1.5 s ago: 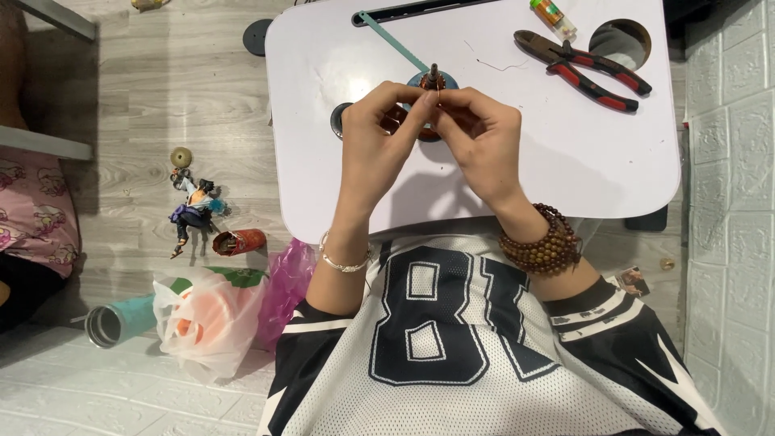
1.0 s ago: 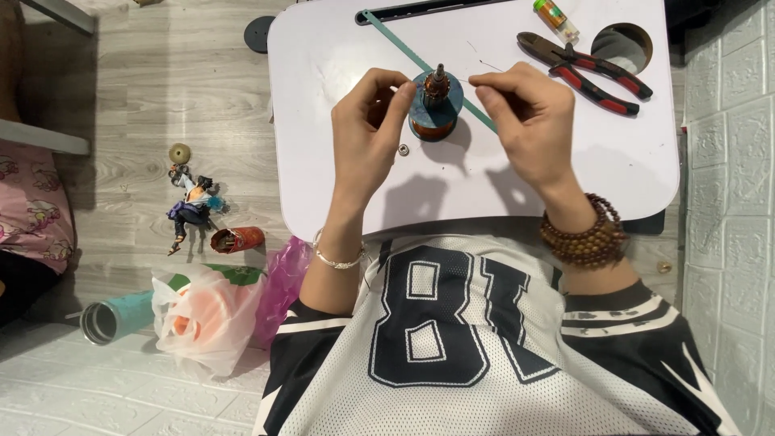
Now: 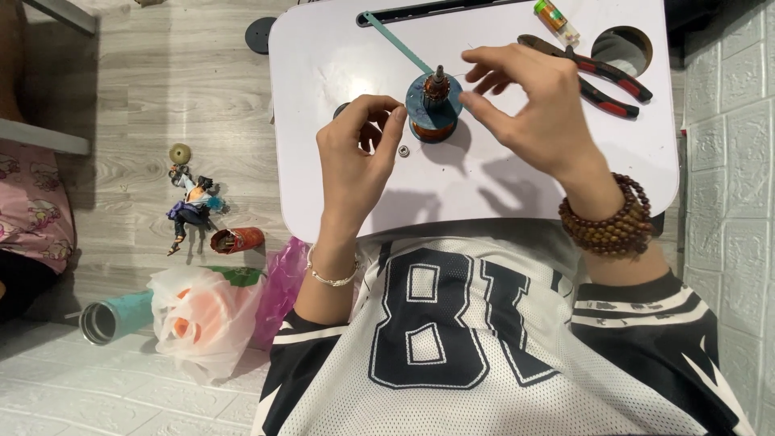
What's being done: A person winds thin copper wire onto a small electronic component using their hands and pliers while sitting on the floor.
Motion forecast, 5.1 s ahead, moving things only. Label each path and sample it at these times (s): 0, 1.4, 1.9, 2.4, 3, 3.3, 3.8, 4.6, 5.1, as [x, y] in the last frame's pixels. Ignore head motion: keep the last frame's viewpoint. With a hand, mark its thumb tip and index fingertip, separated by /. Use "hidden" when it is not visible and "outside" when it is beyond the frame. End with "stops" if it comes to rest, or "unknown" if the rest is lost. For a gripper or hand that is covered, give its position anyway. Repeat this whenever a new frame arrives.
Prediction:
thin copper wire strand: [418, 99] [482, 84] [483, 82] [437, 76] [427, 89] [425, 105] [445, 98] [451, 117] [444, 117]
left hand: [402, 111]/[402, 116] [438, 82]/[442, 66] [429, 87]/[427, 80] [413, 91]/[413, 93] [417, 106]/[417, 112] [417, 135]/[418, 136] [439, 105]/[437, 99] [450, 124]/[451, 124] [429, 122]/[440, 120]
right hand: [460, 93]/[464, 58] [529, 96]/[528, 101] [489, 63]/[482, 54] [446, 67]/[429, 57] [441, 71]/[432, 66] [442, 74]/[432, 65] [447, 106]/[450, 87] [455, 121]/[446, 122] [453, 110]/[447, 118]

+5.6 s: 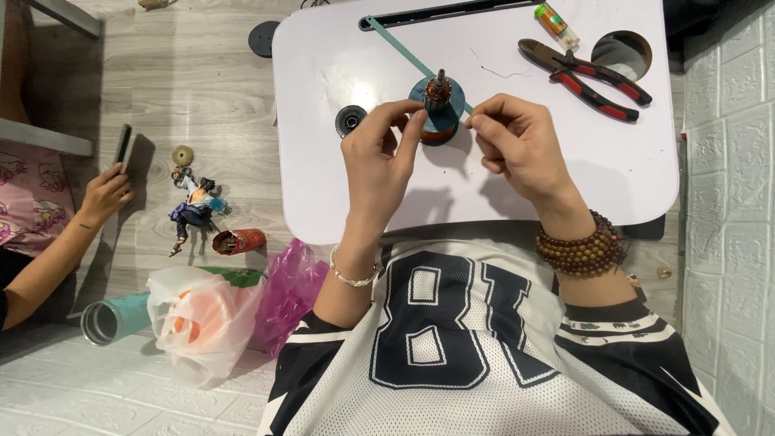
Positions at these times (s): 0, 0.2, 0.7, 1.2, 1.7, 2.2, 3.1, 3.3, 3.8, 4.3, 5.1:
thin copper wire strand: [451, 111] [455, 104] [462, 102] [462, 97] [467, 94] [467, 97] [446, 127] [449, 116] [461, 102] [467, 93] [456, 134]
left hand: [418, 111]/[420, 105] [412, 101]/[414, 103] [408, 111]/[410, 115] [394, 113]/[405, 118] [382, 117]/[387, 124] [397, 135]/[404, 140] [449, 149]/[450, 148] [425, 133]/[428, 120] [408, 105]/[420, 106] [403, 102]/[416, 102] [420, 139]/[427, 141]
right hand: [474, 119]/[470, 127] [480, 107]/[477, 119] [493, 111]/[487, 118] [494, 105]/[491, 106] [511, 99]/[510, 99] [506, 105]/[502, 104] [455, 130]/[447, 127] [465, 125]/[457, 127] [493, 108]/[483, 112] [506, 95]/[496, 100] [479, 146]/[472, 147]

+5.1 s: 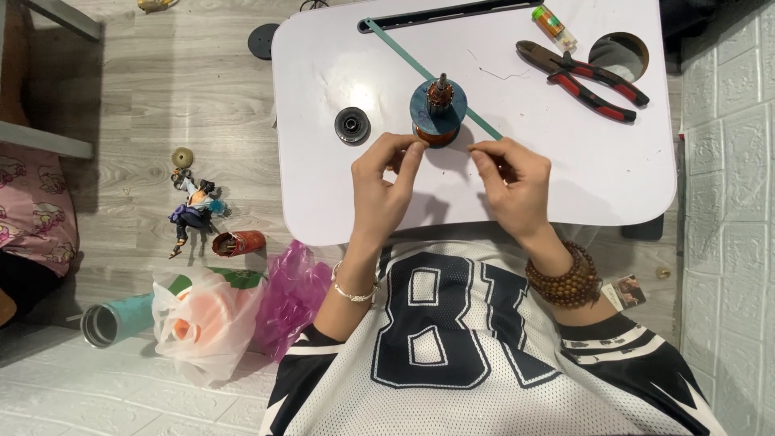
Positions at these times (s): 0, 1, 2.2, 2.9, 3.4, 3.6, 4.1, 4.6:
black smartphone: hidden hidden [243, 193] [243, 193] [243, 193] [243, 193] [243, 193] [264, 181]
thin copper wire strand: [454, 136] [454, 92] [443, 104] [458, 119] [469, 95] [477, 93] hidden hidden
left hand: [418, 141]/[425, 143] [441, 95]/[438, 96] [418, 117]/[430, 108] [437, 142]/[438, 126] [390, 130]/[401, 143] [366, 124]/[372, 146] [247, 169]/[256, 166] [280, 202]/[244, 175]
right hand: [477, 148]/[470, 149] [471, 107]/[459, 97] [455, 100]/[453, 91] [453, 118]/[448, 127] [504, 87]/[500, 96] [525, 75]/[520, 82] [600, 120]/[585, 117] [585, 131]/[575, 111]

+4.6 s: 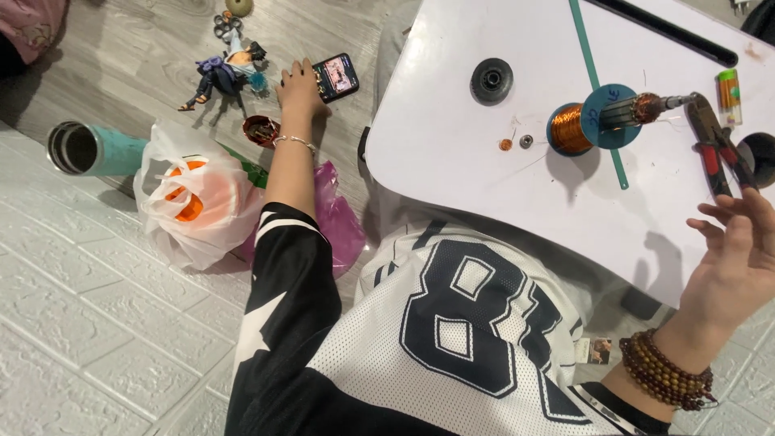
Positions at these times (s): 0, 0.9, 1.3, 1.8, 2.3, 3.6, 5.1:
black smartphone: [329, 80] [422, 61] [594, 173] [667, 217] [735, 249] [761, 286] [759, 313]
left hand: [331, 111]/[306, 60] [442, 122]/[371, 54] [574, 222]/[557, 132] [587, 221]/[616, 172] [568, 180]/[579, 164] [570, 198]/[574, 182] [574, 204]/[575, 191]
right hand: [741, 217]/[743, 193] [559, 226]/[570, 194] [583, 224]/[617, 154] [631, 261]/[680, 202] [697, 289]/[742, 240] [710, 315]/[756, 262] [731, 339]/[771, 290]

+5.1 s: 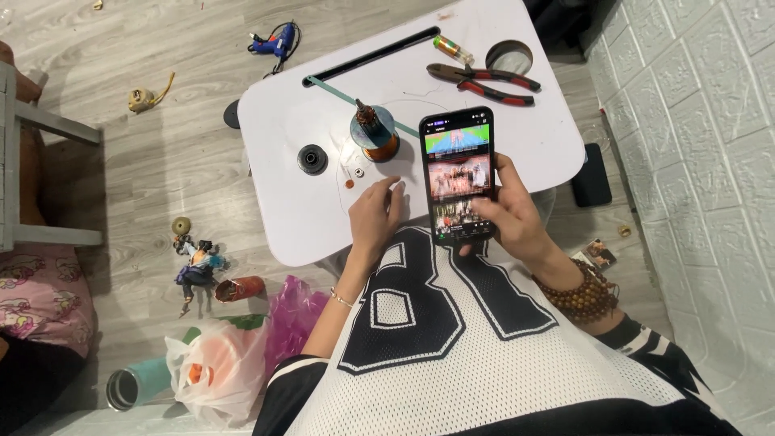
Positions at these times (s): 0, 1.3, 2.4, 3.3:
black smartphone: [459, 177] [485, 184] [450, 178] [420, 193]
left hand: [401, 186]/[400, 177] [411, 238]/[427, 235] [422, 232]/[442, 231] [371, 183]/[389, 163]
right hand: [478, 199]/[473, 156] [499, 209]/[498, 167] [465, 202]/[466, 159] [440, 234]/[433, 178]

